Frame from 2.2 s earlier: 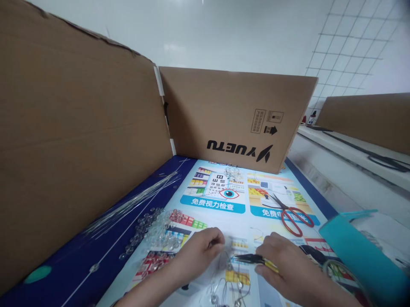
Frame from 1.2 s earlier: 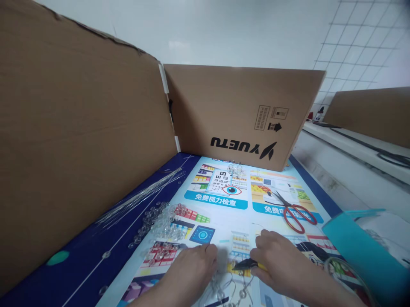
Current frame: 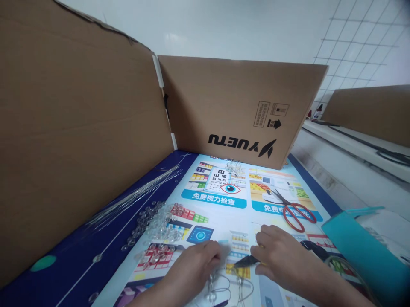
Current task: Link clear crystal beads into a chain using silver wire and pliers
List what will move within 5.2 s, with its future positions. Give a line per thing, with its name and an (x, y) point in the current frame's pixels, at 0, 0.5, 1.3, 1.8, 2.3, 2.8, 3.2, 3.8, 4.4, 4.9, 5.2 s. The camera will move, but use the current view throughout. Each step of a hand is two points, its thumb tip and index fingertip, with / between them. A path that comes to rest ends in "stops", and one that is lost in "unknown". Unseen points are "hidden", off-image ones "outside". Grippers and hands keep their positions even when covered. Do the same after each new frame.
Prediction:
yellow-handled needle-nose pliers: (252, 260) (248, 259) (256, 268) (255, 266) (255, 265) (247, 263) (245, 264) (241, 267) (241, 265) (240, 263) (244, 260)
left hand: (214, 258)/(217, 264) (215, 259)/(217, 267) (216, 260)/(216, 267) (216, 260)/(215, 268) (217, 261)/(218, 267) (213, 262)/(219, 267) (214, 262)/(218, 267) (208, 261)/(211, 270) (211, 258)/(213, 268) stops
right hand: (259, 267)/(262, 261) (254, 267)/(257, 262) (260, 277)/(265, 271) (259, 274)/(264, 270) (259, 272)/(264, 267) (249, 272)/(253, 267) (247, 273)/(251, 268) (243, 273)/(248, 268) (242, 268)/(247, 265) (241, 268)/(243, 261) (245, 264)/(245, 257)

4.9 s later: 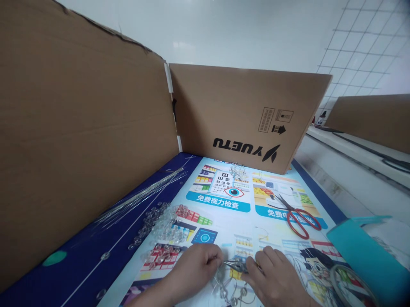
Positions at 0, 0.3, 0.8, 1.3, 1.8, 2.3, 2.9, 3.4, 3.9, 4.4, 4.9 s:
yellow-handled needle-nose pliers: (245, 268) (249, 264) (246, 264) (245, 265) (245, 266) (244, 266) (248, 264) (261, 266) (260, 263) (258, 266) (257, 265)
right hand: (246, 273)/(248, 265) (250, 269)/(250, 262) (249, 269)/(252, 266) (248, 270)/(252, 267) (246, 272)/(250, 265) (245, 271)/(249, 266) (251, 269)/(254, 267) (265, 273)/(265, 269) (262, 271)/(263, 270) (261, 278)/(265, 274) (258, 278)/(261, 271)

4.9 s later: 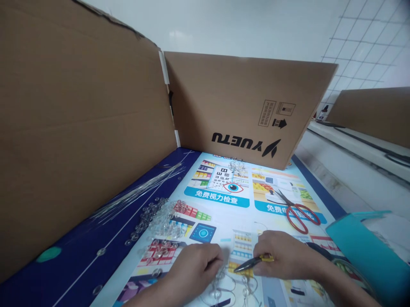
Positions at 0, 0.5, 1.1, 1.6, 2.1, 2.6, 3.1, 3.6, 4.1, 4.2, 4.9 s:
yellow-handled needle-nose pliers: (256, 260) (252, 263) (248, 256) (263, 269) (255, 267) (254, 266) (252, 264) (250, 263) (250, 263) (250, 264) (247, 265)
left hand: (216, 260)/(218, 269) (216, 262)/(214, 272) (218, 259)/(220, 266) (217, 263)/(219, 269) (220, 263)/(220, 271) (218, 262)/(218, 270) (214, 256)/(215, 264) (213, 256)/(214, 265) (213, 259)/(215, 268) (214, 260)/(216, 268) (216, 255)/(218, 257)
right hand: (257, 273)/(260, 266) (255, 275)/(260, 267) (250, 265)/(256, 258) (265, 280)/(272, 275) (257, 276)/(263, 272) (255, 275)/(261, 271) (255, 272)/(260, 268) (253, 271)/(257, 267) (252, 272)/(257, 267) stops

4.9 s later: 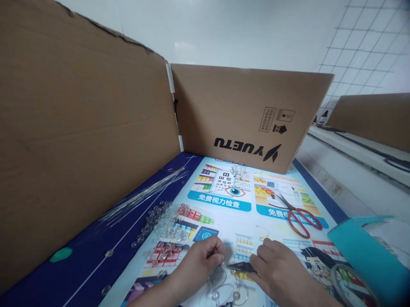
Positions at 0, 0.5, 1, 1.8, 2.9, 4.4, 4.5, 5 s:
left hand: (219, 258)/(221, 260) (221, 263)/(223, 267) (221, 269)/(222, 268) (218, 269)/(219, 264) (221, 266)/(220, 263) (214, 269)/(224, 267) (213, 270)/(223, 267) (212, 270)/(224, 263)
right hand: (252, 275)/(256, 271) (252, 277)/(257, 270) (251, 275)/(256, 269) (255, 278)/(258, 273) (257, 283)/(259, 276) stops

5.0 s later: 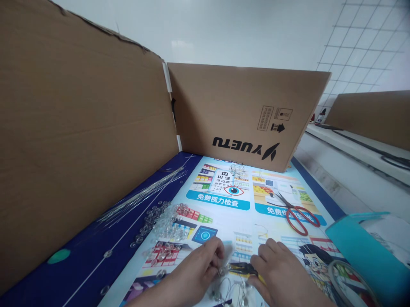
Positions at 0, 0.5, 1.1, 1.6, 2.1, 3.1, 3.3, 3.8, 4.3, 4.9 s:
silver wire and crystal bead chain: (229, 287) (230, 286) (233, 281) (231, 283) (229, 289) (226, 290) (226, 290) (224, 292) stops
left hand: (210, 269)/(222, 261) (211, 266)/(222, 255) (215, 259)/(218, 256) (216, 260)/(219, 257) (215, 262)/(221, 262) (208, 266)/(202, 277) (208, 265)/(206, 276) (216, 262)/(215, 278) (213, 276)/(221, 275) (214, 277)/(223, 276)
right hand: (253, 279)/(257, 271) (255, 275)/(258, 270) (258, 271)/(261, 266) (258, 271)/(259, 265) (255, 281)/(259, 273) stops

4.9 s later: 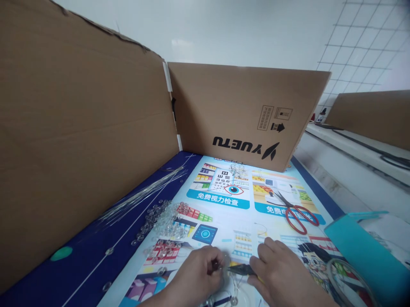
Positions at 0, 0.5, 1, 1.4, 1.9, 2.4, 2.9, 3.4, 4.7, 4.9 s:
yellow-handled needle-nose pliers: (249, 269) (247, 270) (249, 272) (247, 269) (254, 271) (248, 275) (249, 276) (248, 277) (247, 280) (247, 281)
silver wire and crystal bead chain: (224, 290) (226, 291) (223, 289) (223, 289) (222, 287) (223, 287) (224, 285) (224, 286) (224, 298) (223, 299)
left hand: (214, 274)/(223, 274) (218, 271)/(222, 272) (215, 270)/(217, 267) (218, 267)/(218, 262) (214, 262)/(218, 259) (216, 263)/(219, 261) (211, 273)/(219, 268) (210, 271)/(218, 265) (211, 274)/(222, 274) (210, 277)/(221, 277)
right hand: (252, 279)/(258, 273) (249, 278)/(254, 271) (253, 282)/(260, 275) (250, 276)/(256, 270) (256, 278)/(258, 273) (250, 284)/(254, 280) (253, 282)/(254, 278) (250, 285)/(254, 277) (252, 292)/(256, 283) (250, 290)/(255, 281)

